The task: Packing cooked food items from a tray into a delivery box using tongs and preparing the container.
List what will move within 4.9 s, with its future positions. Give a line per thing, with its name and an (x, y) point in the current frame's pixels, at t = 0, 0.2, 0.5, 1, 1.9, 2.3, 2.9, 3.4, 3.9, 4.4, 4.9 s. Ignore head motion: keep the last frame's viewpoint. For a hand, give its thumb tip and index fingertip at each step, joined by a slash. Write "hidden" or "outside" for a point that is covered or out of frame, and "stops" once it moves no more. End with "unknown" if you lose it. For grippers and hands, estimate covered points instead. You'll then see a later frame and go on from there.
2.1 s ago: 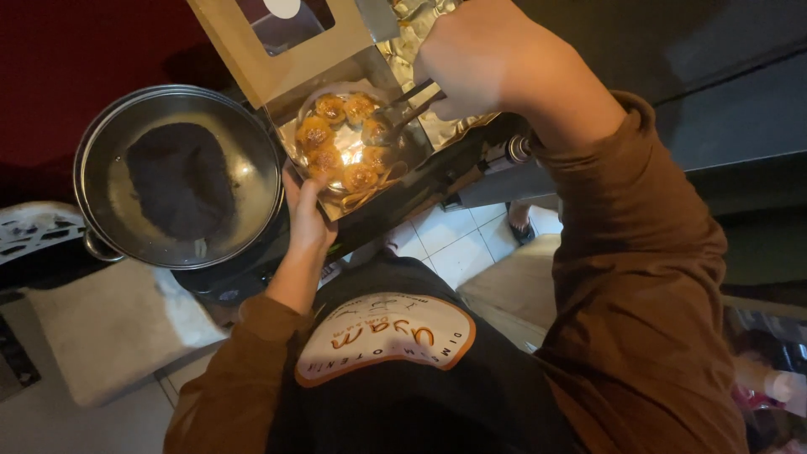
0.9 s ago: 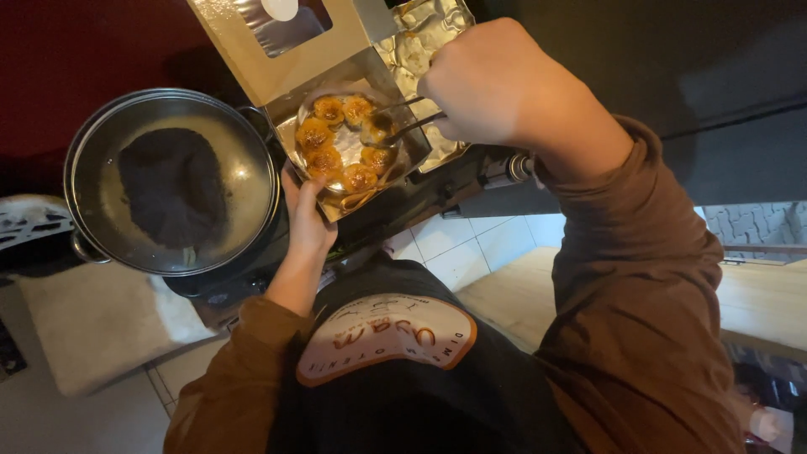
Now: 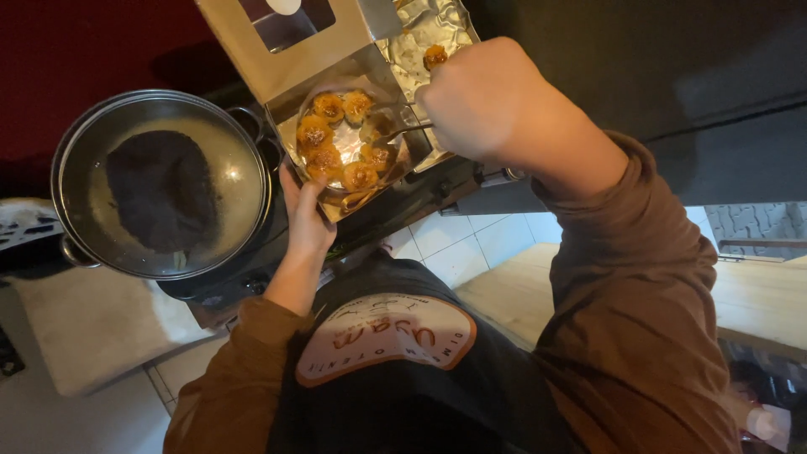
brown cardboard box with window lid: (338, 111) (336, 110) (333, 106) (343, 104) (330, 98) (335, 109) (337, 129) (322, 137) (312, 169) (249, 278) outside
metal tongs: (409, 119) (429, 107) (518, 56) (465, 62) (491, 50) (419, 126) (435, 139) (431, 95) (430, 113) hidden hidden
orange glazed dumpling: (376, 127) (378, 123) (375, 125) (387, 122) (371, 118) (378, 127) (380, 145) (366, 157) (360, 182) (304, 260) outside
orange glazed dumpling: (435, 57) (435, 57) (435, 57) (434, 59) (431, 25) (349, 134) (344, 157) (332, 167) (325, 194) (285, 288) outside
left hand: (321, 177)/(298, 149) (322, 178)/(299, 146) (320, 176)/(297, 147) (334, 170)/(308, 141) (318, 170)/(290, 141) (319, 180)/(296, 150) (317, 196)/(300, 166) (304, 203)/(275, 176) (300, 233)/(269, 204) (280, 336)/(245, 326) outside
right hand: (460, 114)/(467, 120) (461, 120)/(481, 99) (552, 78)/(559, 46) (486, 77)/(481, 60) (532, 75)/(524, 51) (454, 137)/(438, 120) (475, 150)/(445, 119) (441, 118)/(451, 103) (402, 144)/(390, 121) (318, 257)/(288, 215) (232, 452)/(179, 440)

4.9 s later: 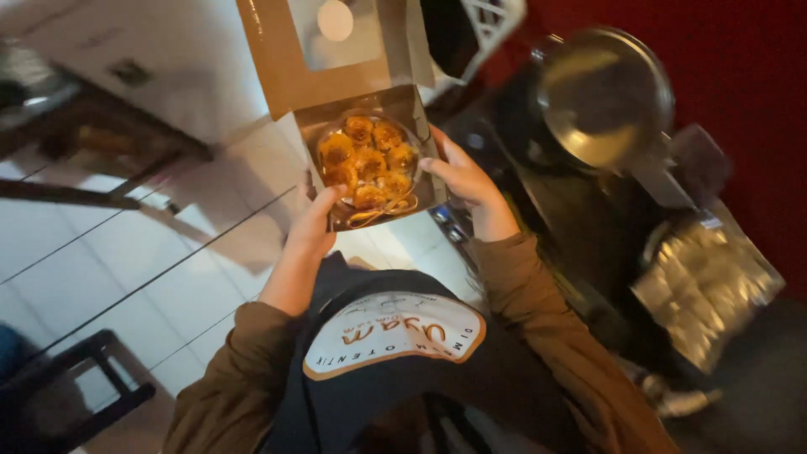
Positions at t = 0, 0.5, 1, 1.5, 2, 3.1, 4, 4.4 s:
brown cardboard box with window lid: (361, 126) (140, 48) outside outside stops
orange glazed dumpling: (401, 158) (186, 70) outside outside outside stops
orange glazed dumpling: (368, 163) (147, 78) outside outside outside stops
left hand: (345, 186)/(321, 160) (114, 91)/(107, 79) outside outside outside outside outside outside
right hand: (413, 164)/(415, 122) (181, 48)/(216, 41) outside outside outside outside outside outside

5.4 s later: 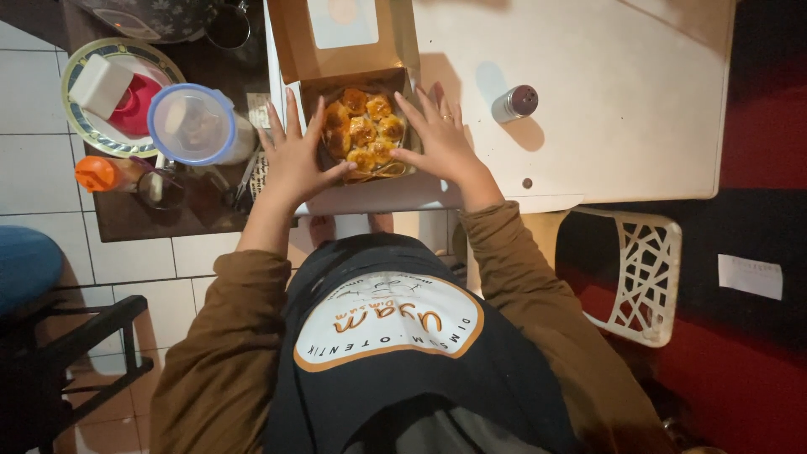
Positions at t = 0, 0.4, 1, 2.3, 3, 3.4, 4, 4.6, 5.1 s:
seasoning shaker with metal cap: (514, 105) (514, 105) (514, 105) (406, 139) (387, 118) (363, 122) (370, 114) (392, 111) (467, 109)
left hand: (356, 166)/(322, 99) (359, 169)/(323, 99) (371, 147)/(341, 79) (408, 172)/(396, 118) (346, 170)/(346, 122) (329, 161)/(322, 124) (335, 142)/(327, 103) (354, 163)/(333, 99) (350, 144)/(304, 90)
right hand: (388, 153)/(395, 94) (386, 154)/(395, 96) (492, 111)/(560, 91) (400, 168)/(432, 122) (387, 152)/(389, 98) (384, 139)/(353, 106) (383, 142)/(362, 92) (388, 138)/(388, 88) (447, 117)/(478, 94)

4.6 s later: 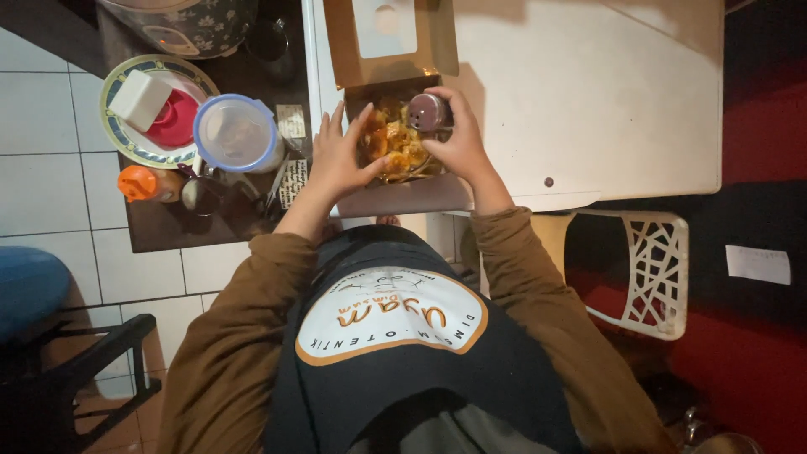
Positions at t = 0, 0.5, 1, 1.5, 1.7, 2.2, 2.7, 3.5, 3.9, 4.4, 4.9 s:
seasoning shaker with metal cap: (429, 113) (489, 114) (496, 106) (496, 106) hidden hidden hidden hidden hidden hidden hidden
left hand: (390, 164)/(371, 105) (386, 147)/(346, 96) (378, 171)/(336, 139) (241, 412)/(193, 437) outside outside outside outside outside outside outside
right hand: (424, 140)/(427, 92) (471, 122)/(499, 99) (437, 119)/(433, 108) (241, 378)/(255, 368) outside outside outside outside outside outside outside

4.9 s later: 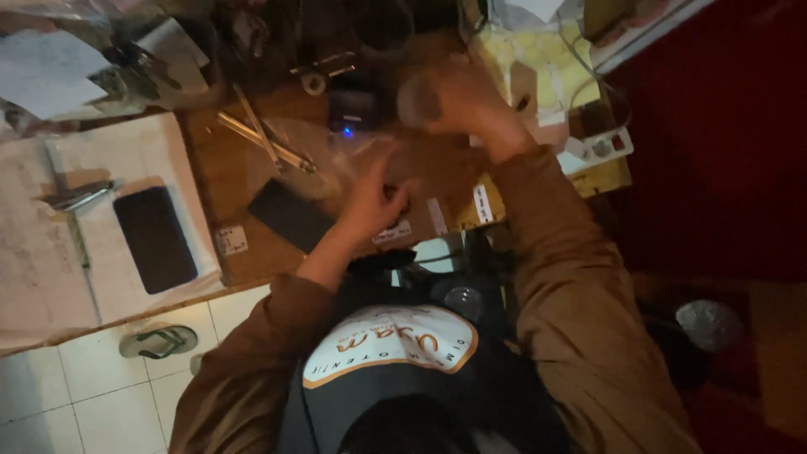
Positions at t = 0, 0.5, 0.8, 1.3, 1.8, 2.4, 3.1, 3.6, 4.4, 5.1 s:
small plastic toothpick container: (420, 102) (427, 188) (429, 191) (429, 190) (428, 194) (446, 188) stops
wooden toothpick: hidden hidden hidden hidden hidden hidden hidden (476, 167) (477, 176) (335, 228)
left hand: (410, 183)/(402, 144) (422, 217)/(418, 167) (418, 215)/(418, 166) (420, 217)/(417, 168) (428, 220)/(419, 174) (432, 216)/(419, 176) (430, 214)/(415, 180) (432, 218)/(416, 175) (430, 211)/(430, 166) (337, 234)/(329, 231)
right hand: (431, 124)/(427, 81) (426, 217)/(437, 166) (424, 220)/(436, 167) (424, 211)/(431, 165) (422, 170)/(439, 167) (455, 231)/(463, 235) (452, 188)/(453, 181) (474, 161)/(473, 160) (470, 168)/(463, 168) (340, 231)/(338, 229)

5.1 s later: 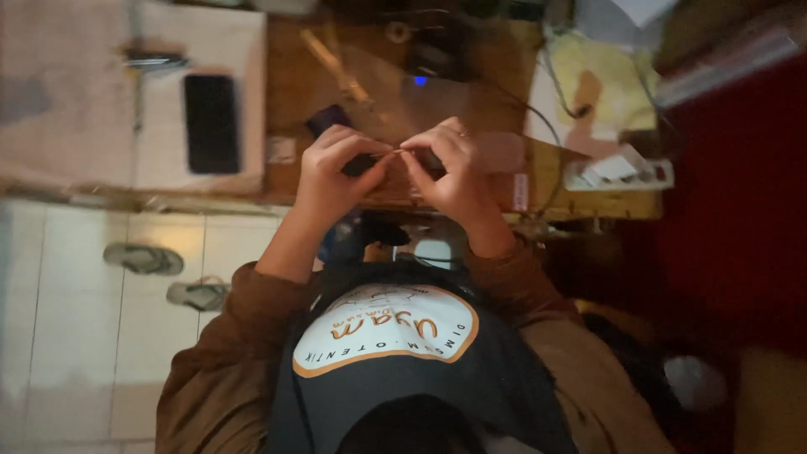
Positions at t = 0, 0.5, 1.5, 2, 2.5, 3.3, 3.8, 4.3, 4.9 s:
wooden toothpick: (397, 150) (153, 254) outside outside outside outside outside outside outside
left hand: (394, 159)/(389, 153) (152, 259)/(142, 273) outside outside outside outside outside outside outside
right hand: (403, 152)/(402, 148) (164, 248)/(159, 249) outside outside outside outside outside outside outside

